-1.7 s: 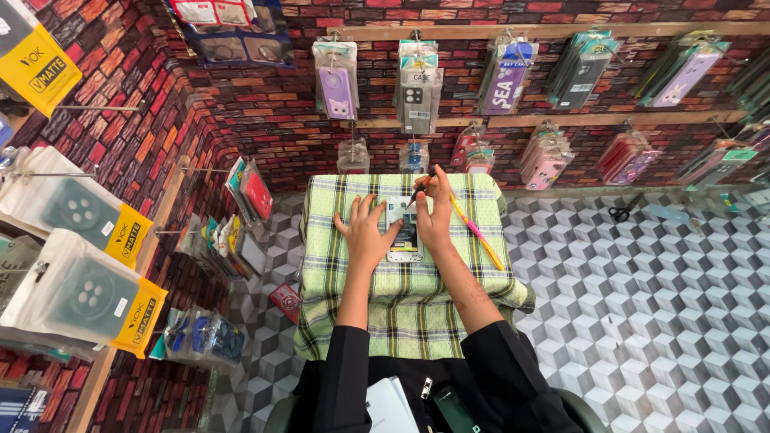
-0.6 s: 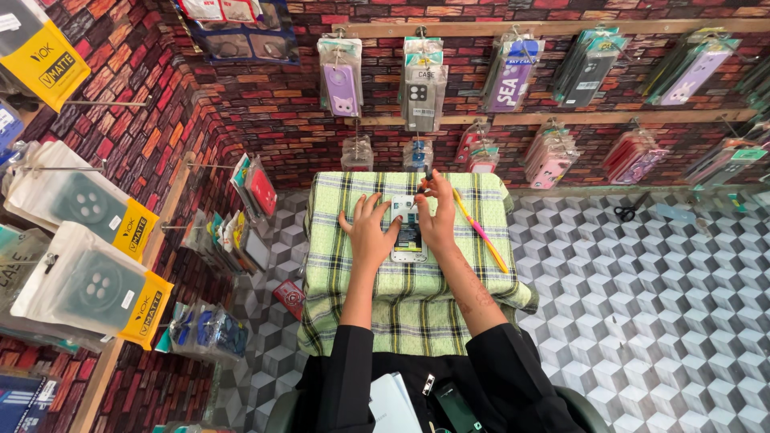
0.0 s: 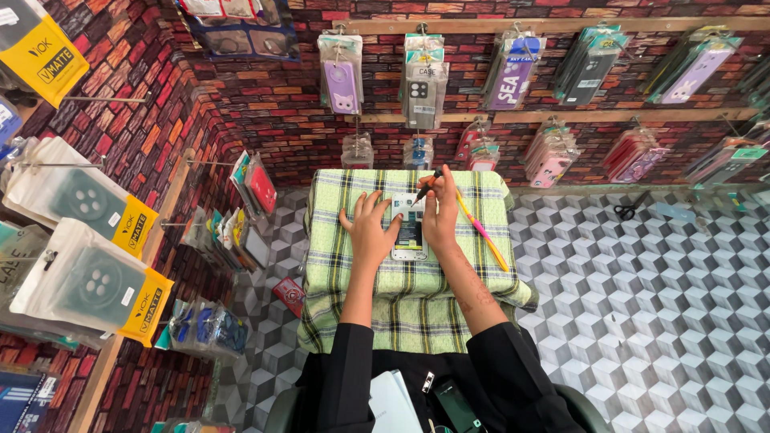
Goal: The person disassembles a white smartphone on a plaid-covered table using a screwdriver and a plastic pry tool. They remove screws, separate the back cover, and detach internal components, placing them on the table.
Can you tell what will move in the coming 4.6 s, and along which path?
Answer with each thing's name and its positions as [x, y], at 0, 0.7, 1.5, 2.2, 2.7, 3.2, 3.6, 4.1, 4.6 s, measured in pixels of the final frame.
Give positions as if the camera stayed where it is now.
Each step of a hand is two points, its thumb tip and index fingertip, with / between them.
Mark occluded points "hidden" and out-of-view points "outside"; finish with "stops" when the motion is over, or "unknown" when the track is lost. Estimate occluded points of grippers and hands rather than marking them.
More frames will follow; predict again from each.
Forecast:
black and orange screwdriver: [426, 188] [423, 188] [424, 188] [422, 190] [410, 195] [418, 189] [427, 192] [443, 185] [452, 181]
right hand: [428, 190]/[443, 166] [424, 192]/[443, 167] [428, 191]/[440, 168] [421, 196]/[429, 177] [414, 200]/[412, 185] [420, 196]/[426, 177] [428, 196]/[438, 178] [440, 190]/[458, 177] [452, 187]/[474, 172]

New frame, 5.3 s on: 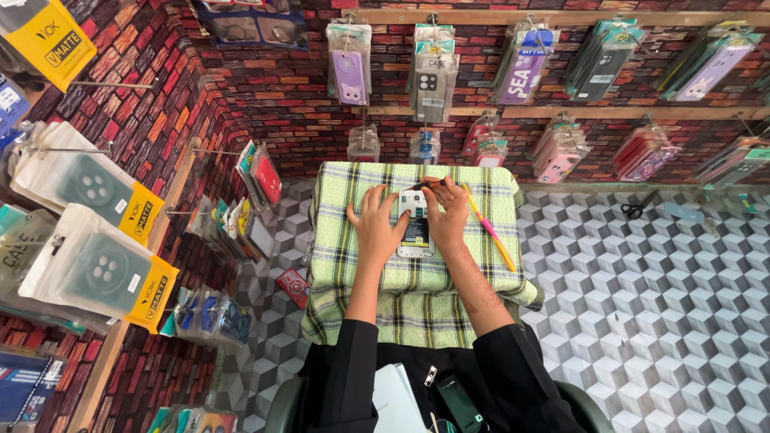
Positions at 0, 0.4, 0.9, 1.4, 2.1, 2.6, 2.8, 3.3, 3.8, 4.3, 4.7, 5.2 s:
black and orange screwdriver: [430, 183] [427, 184] [414, 183] [404, 166] [409, 168] [411, 168] [410, 166] [415, 164] stops
right hand: [426, 193]/[445, 179] [425, 193]/[442, 178] [417, 189]/[429, 170] [394, 173]/[400, 147] [404, 174]/[413, 149] [412, 173]/[421, 145] [409, 175]/[420, 148] [407, 171]/[424, 146] [412, 172]/[429, 145] stops

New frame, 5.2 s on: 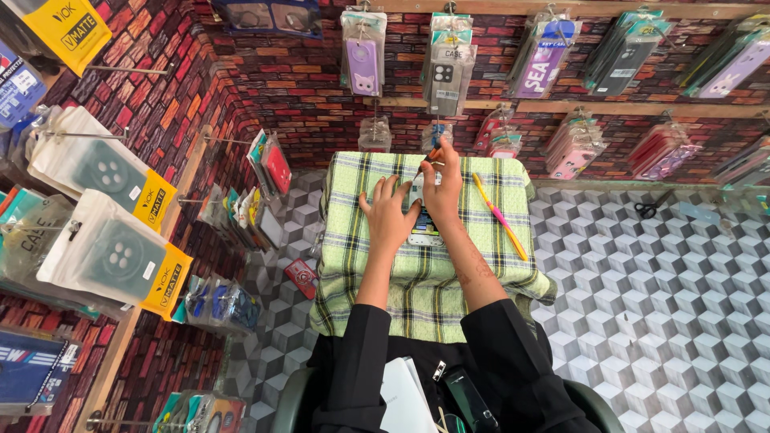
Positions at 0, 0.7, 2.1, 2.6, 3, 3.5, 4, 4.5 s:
black and orange screwdriver: [430, 158] [429, 159] [427, 162] [459, 160] [480, 170] [478, 171] [496, 168] [467, 168]
left hand: [418, 203]/[409, 185] [418, 203]/[410, 185] [418, 201]/[408, 184] [417, 203]/[408, 185] [417, 200]/[407, 184] [418, 198]/[407, 184] [435, 213]/[414, 185] [414, 202]/[411, 186]
right hand: [426, 163]/[442, 137] [424, 163]/[441, 137] [432, 167]/[443, 142] [458, 162]/[489, 144] [477, 173]/[506, 156] [472, 176]/[496, 159] [487, 175]/[508, 160] [466, 187]/[461, 167]

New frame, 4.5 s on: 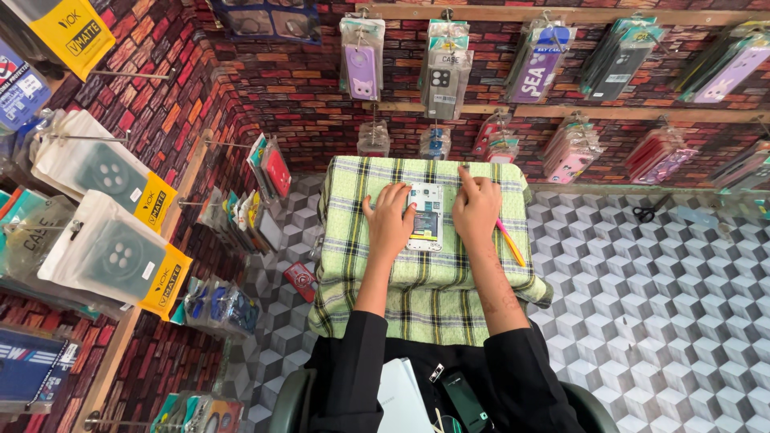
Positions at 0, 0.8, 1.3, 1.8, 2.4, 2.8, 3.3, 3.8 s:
black and orange screwdriver: [464, 172] [461, 188] stops
left hand: [413, 205]/[410, 189] [404, 200]/[403, 185] [399, 200]/[400, 184] [407, 200]/[403, 190] [407, 203]/[405, 193] [409, 204]/[406, 195] [436, 232]/[422, 210] [436, 233]/[423, 201]
right hand: [463, 190]/[459, 170] [407, 256]/[418, 206] [409, 252]/[423, 209] [413, 254]/[429, 214] [411, 251]/[426, 203] [412, 252]/[428, 207] [415, 251]/[431, 204] [421, 249]/[433, 205]

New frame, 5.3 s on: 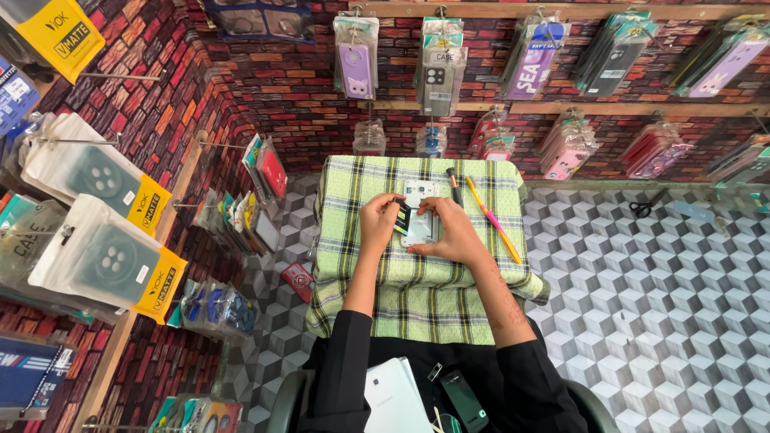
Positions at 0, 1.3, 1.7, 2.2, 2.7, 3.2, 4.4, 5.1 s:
black phone battery with yellow label: [401, 216] [369, 197] [355, 197] stops
left hand: [396, 203]/[403, 200] [374, 199]/[362, 178] [361, 198]/[349, 190] [361, 201]/[343, 193] [417, 214]/[406, 184] [411, 213]/[413, 197] [412, 212]/[406, 191] [406, 210]/[398, 190]
right hand: [410, 251]/[422, 208] [411, 252]/[418, 220] [429, 220]/[436, 209] [474, 193]/[463, 203] [464, 200]/[471, 192] [451, 202]/[448, 194] [430, 202]/[456, 191] [456, 198]/[458, 194]

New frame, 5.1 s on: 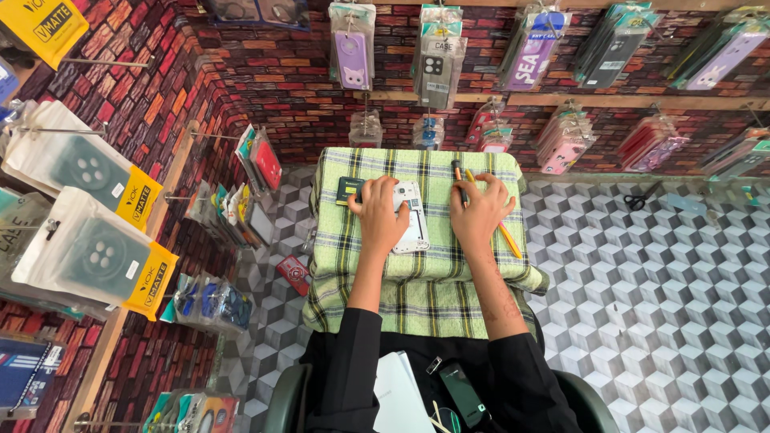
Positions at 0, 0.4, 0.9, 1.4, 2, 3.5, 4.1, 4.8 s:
white smartphone: [409, 216] [409, 217] [411, 214] [418, 209] [416, 203] [414, 203] [412, 201] [404, 200]
left hand: [404, 203]/[396, 183] [404, 204]/[397, 184] [410, 203]/[399, 194] [423, 209]/[393, 167] [418, 204]/[383, 174] [414, 198]/[380, 179] [414, 196]/[382, 173] [405, 193]/[379, 164]
right hand: [455, 191]/[457, 187] [465, 199]/[457, 190] [421, 215]/[433, 201] [428, 220]/[432, 197] [428, 213]/[434, 196] [416, 208]/[437, 201] [416, 207]/[434, 191] [427, 203]/[428, 204]

